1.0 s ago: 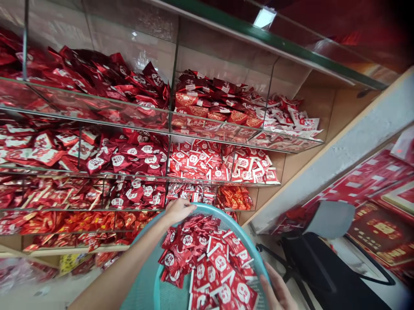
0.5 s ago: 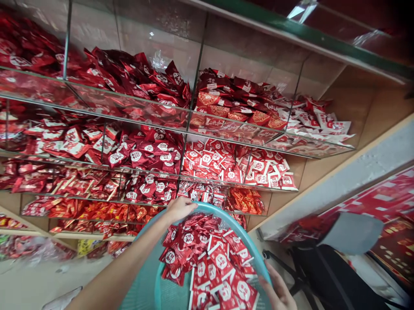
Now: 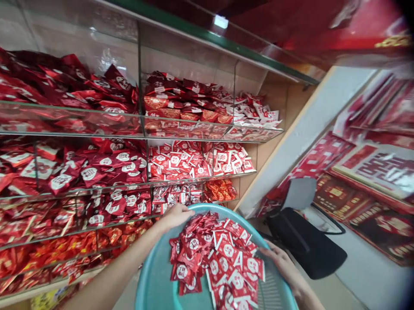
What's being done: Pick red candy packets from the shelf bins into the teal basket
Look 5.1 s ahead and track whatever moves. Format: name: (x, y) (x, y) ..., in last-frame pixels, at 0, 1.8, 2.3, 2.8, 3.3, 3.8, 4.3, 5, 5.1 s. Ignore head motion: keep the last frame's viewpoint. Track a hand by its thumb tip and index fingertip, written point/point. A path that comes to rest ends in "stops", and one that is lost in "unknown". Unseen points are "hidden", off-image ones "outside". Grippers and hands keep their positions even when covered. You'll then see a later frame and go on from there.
teal plastic basket: (213, 271) (217, 244) (215, 247) (221, 245) (226, 250) (226, 253) (224, 258) (229, 256) (230, 256)
red and white candy packet: hidden hidden (217, 174) (247, 200) (270, 220) (270, 222) (255, 240) (257, 250) (258, 251)
left hand: (194, 212)/(190, 219) (180, 231)/(181, 230) (175, 238)/(177, 236) (183, 235)/(186, 233) (187, 231)/(189, 229) (186, 228)/(189, 225) (186, 225)/(188, 224) (192, 225)/(193, 223) (192, 225)/(193, 223)

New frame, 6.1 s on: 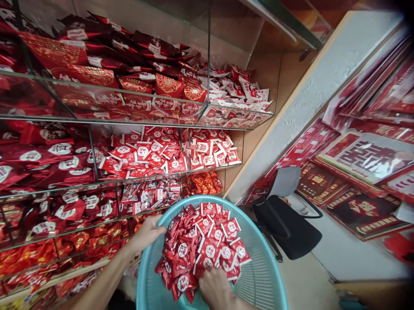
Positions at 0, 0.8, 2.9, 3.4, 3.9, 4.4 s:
teal plastic basket: (211, 265) (210, 264) (165, 286) outside (93, 309) (94, 302)
red and white candy packet: (241, 251) (240, 249) (211, 251) (164, 271) (150, 266) (156, 261)
left hand: (166, 230)/(168, 227) (165, 230)/(169, 226) (112, 249)/(117, 242) (76, 242)/(76, 248) (85, 229)/(74, 247) (98, 216)/(87, 236)
right hand: (205, 283)/(203, 290) (223, 228)/(231, 234) unknown

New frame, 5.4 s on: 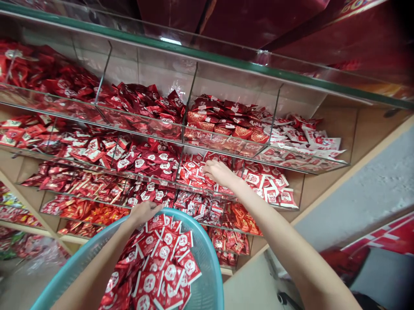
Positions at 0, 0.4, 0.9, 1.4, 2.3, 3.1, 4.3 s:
teal plastic basket: (139, 280) (141, 276) (142, 279) (141, 280) (151, 268) (151, 267) (149, 273)
red and white candy packet: (190, 267) (190, 267) (193, 264) (195, 266) (197, 264) stops
red and white candy packet: hidden hidden (180, 231) (187, 239) hidden hidden hidden
red and white candy packet: hidden hidden hidden hidden hidden (227, 186) (215, 233)
left hand: (164, 205)/(154, 216) (164, 205)/(154, 216) (169, 203)/(159, 214) (168, 203)/(159, 214) (173, 202)/(166, 210) stops
right hand: (206, 173)/(205, 174) (211, 167)/(212, 168) (190, 222)/(188, 227) (189, 250)/(189, 249) (200, 239)/(200, 243) (234, 191)/(232, 198) (223, 255)/(224, 245)

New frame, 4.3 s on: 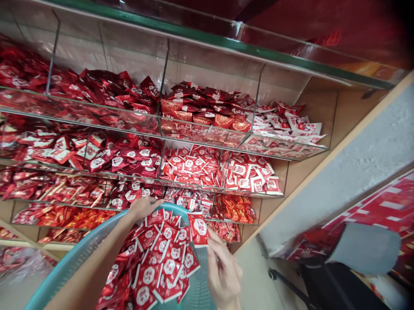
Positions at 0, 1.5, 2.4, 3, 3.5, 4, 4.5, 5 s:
teal plastic basket: (136, 276) (136, 273) (138, 268) (137, 267) (137, 267) (135, 270) (131, 275) (131, 279)
red and white candy packet: hidden hidden hidden hidden (167, 167) (175, 163) (174, 185) (164, 227)

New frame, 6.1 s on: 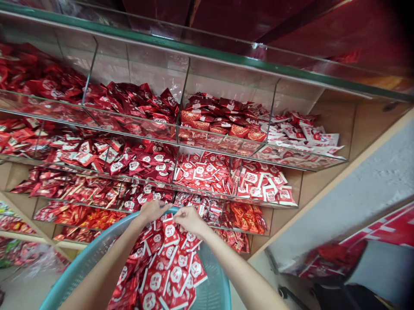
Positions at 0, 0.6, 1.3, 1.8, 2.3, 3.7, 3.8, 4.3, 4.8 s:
teal plastic basket: (145, 277) (146, 277) (149, 271) (150, 270) (150, 270) (146, 276) stops
red and white candy packet: hidden hidden hidden hidden (199, 171) (196, 217) (195, 221) (185, 226) (182, 228)
right hand: (177, 217)/(173, 221) (173, 224)/(171, 220) (187, 232)/(180, 233) (200, 210)/(195, 208) (198, 177)/(199, 187) (200, 202)/(198, 208) (196, 206)/(195, 213) (181, 213)/(183, 220) (177, 218)/(178, 222)

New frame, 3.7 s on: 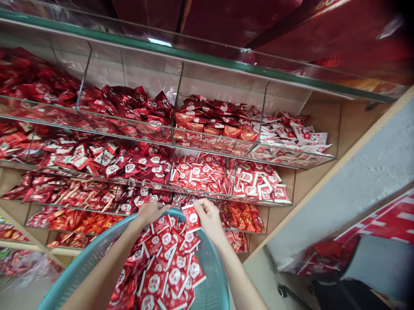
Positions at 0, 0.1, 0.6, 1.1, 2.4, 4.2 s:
teal plastic basket: (144, 279) (144, 280) (143, 280) (144, 280) (149, 268) (147, 270)
red and white candy packet: (192, 218) (191, 222) (182, 227) (179, 230) hidden hidden
right hand: (197, 203)/(195, 209) (192, 206)/(192, 214) (178, 215)/(180, 221) (174, 219)/(175, 223) (192, 210)/(188, 214) unknown

